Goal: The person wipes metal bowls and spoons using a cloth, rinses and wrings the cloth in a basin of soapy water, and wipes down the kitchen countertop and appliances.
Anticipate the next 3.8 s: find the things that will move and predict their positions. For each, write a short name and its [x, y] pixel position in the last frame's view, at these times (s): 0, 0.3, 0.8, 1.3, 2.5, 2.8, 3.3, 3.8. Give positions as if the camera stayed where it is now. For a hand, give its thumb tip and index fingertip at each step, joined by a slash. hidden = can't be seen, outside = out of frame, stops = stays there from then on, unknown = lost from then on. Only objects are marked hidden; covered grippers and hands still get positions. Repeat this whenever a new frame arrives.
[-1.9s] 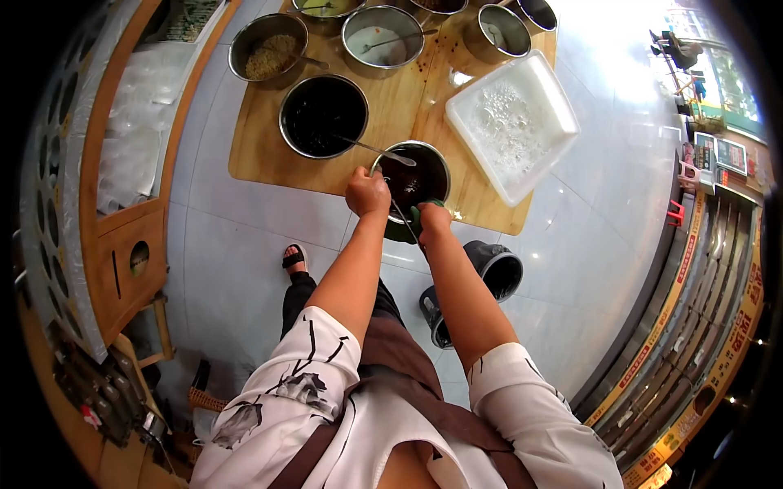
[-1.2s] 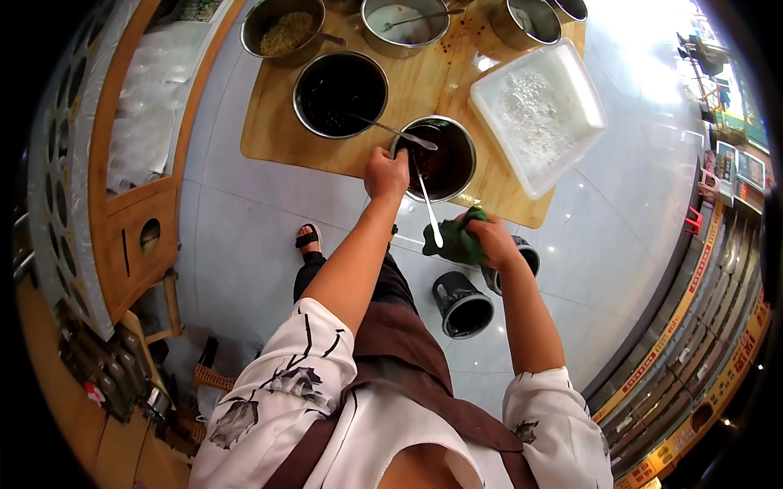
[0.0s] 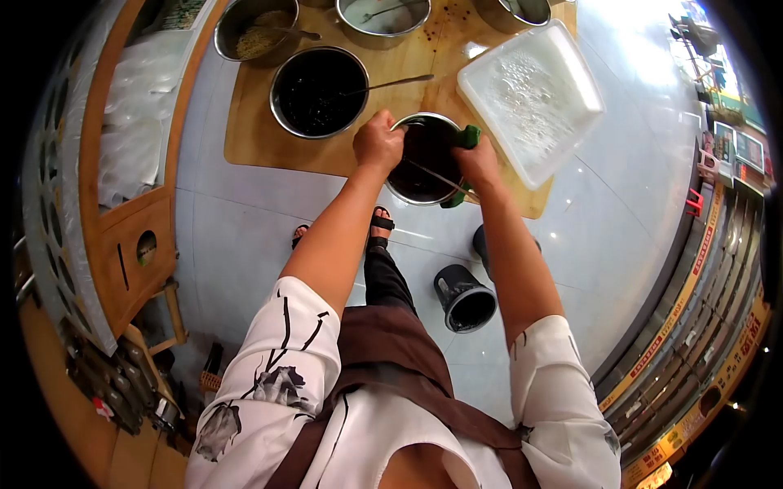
green cloth: [466, 144] [472, 167] [453, 195] [447, 174] [363, 232] [322, 204] [332, 156] [278, 215]
metal bowl of dark brown sauce: [425, 159] [428, 156] [425, 140] [424, 129] [428, 118] stops
metal serving spoon: [438, 177] [425, 186] [437, 180] [425, 176] [444, 157] stops
left hand: [405, 128]/[391, 129] [396, 137]/[385, 148] [402, 138]/[380, 147] [390, 116]/[381, 130] [295, 293]/[300, 297] [274, 295]/[278, 297] [254, 283]/[258, 283] [261, 279]/[264, 279]
right hand: [458, 150]/[470, 144] [452, 173]/[455, 177] [469, 176]/[479, 171] [446, 180]/[452, 163] [371, 212]/[371, 210] [317, 239]/[321, 226] [314, 161]/[336, 157] [288, 217]/[277, 216]

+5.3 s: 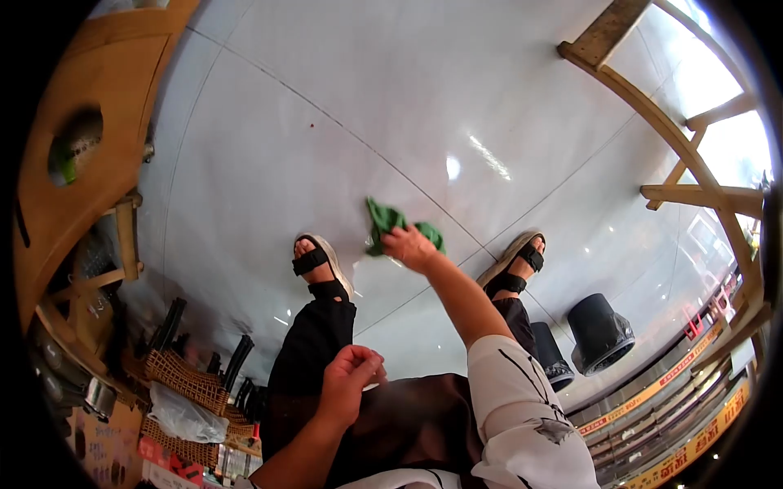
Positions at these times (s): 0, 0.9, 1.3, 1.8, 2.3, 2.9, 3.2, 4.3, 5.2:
left hand: [376, 360]/[375, 359] outside unknown

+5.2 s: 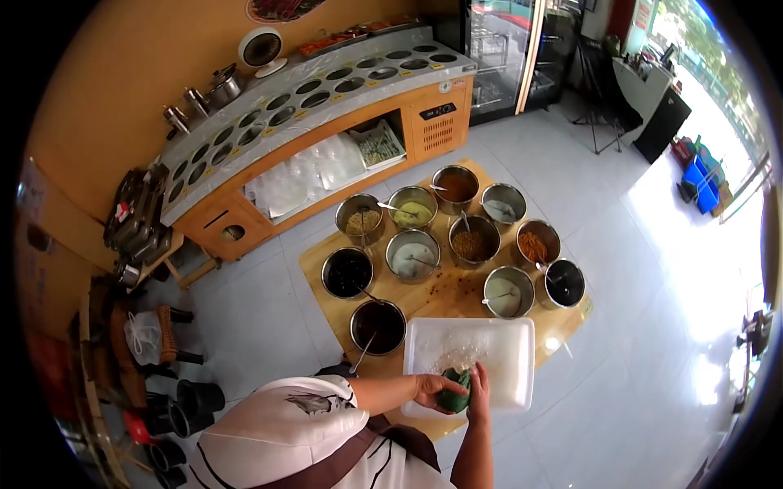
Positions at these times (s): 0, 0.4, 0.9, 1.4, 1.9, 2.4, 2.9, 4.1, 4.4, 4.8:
green cloth: [454, 390] [456, 399] [459, 383] [461, 391] [474, 399] [437, 402] [396, 402] [196, 229] [186, 185] [214, 123]
left hand: [467, 387]/[468, 395] [464, 391]/[466, 402] [457, 403]/[451, 399] [471, 397]/[468, 403] [478, 418]/[472, 421] [454, 422]/[451, 416] [350, 419]/[364, 411] [175, 218]/[180, 216] [181, 172]/[186, 170] [207, 110]/[212, 112]
right hand: [474, 373]/[477, 362] [481, 388]/[468, 365] [458, 375]/[462, 369] [488, 387]/[471, 373] [475, 390]/[473, 379] [469, 393]/[472, 390] [404, 384]/[394, 384] [208, 214]/[213, 219] [216, 170]/[221, 173] [249, 118]/[252, 125]

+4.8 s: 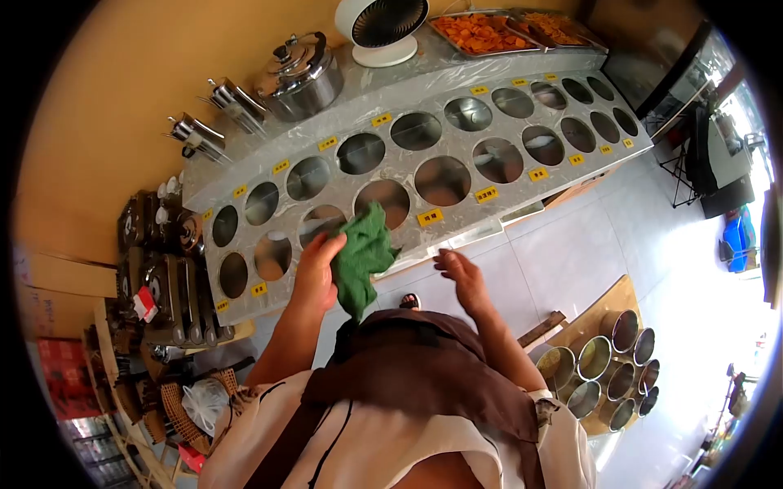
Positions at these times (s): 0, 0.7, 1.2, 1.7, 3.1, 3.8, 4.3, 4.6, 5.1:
green cloth: [362, 257] [385, 179] [401, 176] [393, 168] stops
left hand: [343, 236]/[351, 231] [382, 180]/[378, 180] [386, 176]/[370, 177] [413, 88]/[427, 84] [410, 107]/[417, 102] [346, 305]/[350, 299] [338, 454]/[333, 449] [337, 487]/[327, 480] outside/[293, 480]
right hand: [451, 256]/[441, 252] [482, 107]/[477, 106] [433, 41]/[432, 35] [416, 39]/[415, 38] [408, 95]/[402, 96] [413, 126]/[411, 131] [343, 229]/[345, 231] [280, 300]/[283, 301] [206, 342]/[210, 342]

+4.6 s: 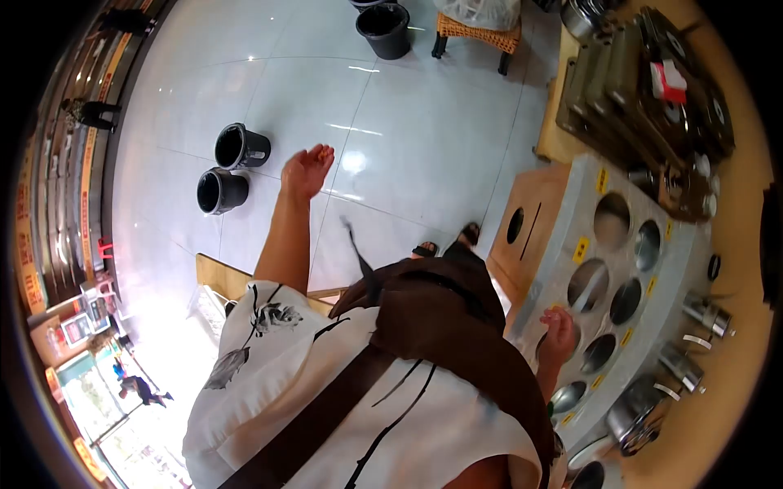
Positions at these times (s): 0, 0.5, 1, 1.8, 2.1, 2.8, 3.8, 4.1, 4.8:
green cloth: [538, 414] [538, 414] [538, 414] [538, 414] [538, 414] hidden [522, 487] [554, 488] [564, 468]
white desk fan: [592, 477] [592, 477] [592, 477] [592, 477] [592, 477] [592, 477] [592, 477] [592, 477] [605, 462]
left hand: [305, 150]/[321, 145] [319, 87]/[340, 83] outside outside [521, 31]/[522, 22] [626, 319]/[630, 313] [534, 479]/[533, 475] [567, 456]/[573, 452] [601, 451]/[612, 447]
right hand: [558, 316]/[555, 309] [601, 161]/[595, 159] [571, 157]/[568, 160] [528, 347]/[532, 355] [540, 405]/[540, 423] [540, 438]/[541, 436] outside [549, 484]/outside [574, 470]/[575, 479]

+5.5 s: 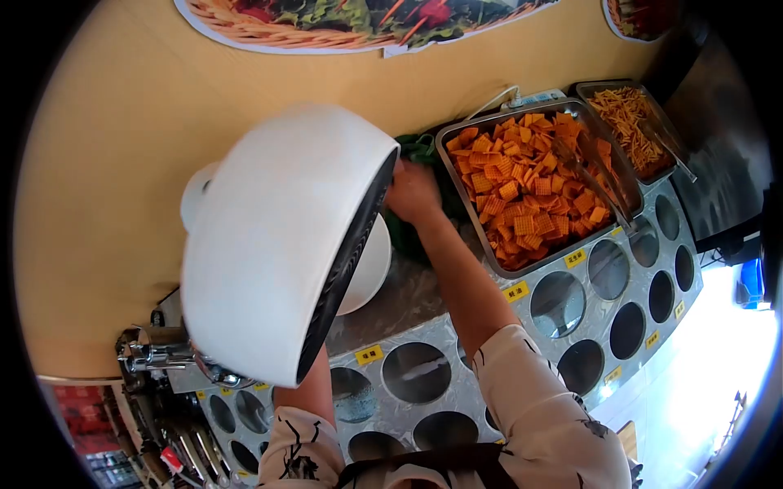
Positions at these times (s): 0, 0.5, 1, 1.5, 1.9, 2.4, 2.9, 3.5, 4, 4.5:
green cloth: [420, 202] [378, 301] [413, 177] [391, 305] [434, 283] [349, 321] [331, 305] [302, 360] [262, 326] [225, 293]
white desk fan: [289, 242] [196, 248] [184, 277] [241, 225] [301, 205] [359, 194] [356, 202] stops
stainless steel kettle: [224, 369] [224, 369] [224, 369] [224, 369] [224, 369] [224, 369] [209, 339] [228, 478] outside outside
left hand: [318, 269]/[299, 249] [324, 286]/[305, 262] [344, 256]/[330, 232] [353, 225]/[344, 202] [330, 209]/[330, 183] [345, 245]/[322, 224] [235, 356]/[219, 344] outside outside outside
right hand: [381, 185]/[390, 156] [342, 341]/[326, 318] [363, 189]/[383, 155] [391, 343]/[367, 320] [447, 322]/[424, 302] [327, 363]/[311, 336] [304, 290]/[294, 264] [309, 387]/[290, 381] [268, 328]/[278, 291] [220, 301]/[214, 273]

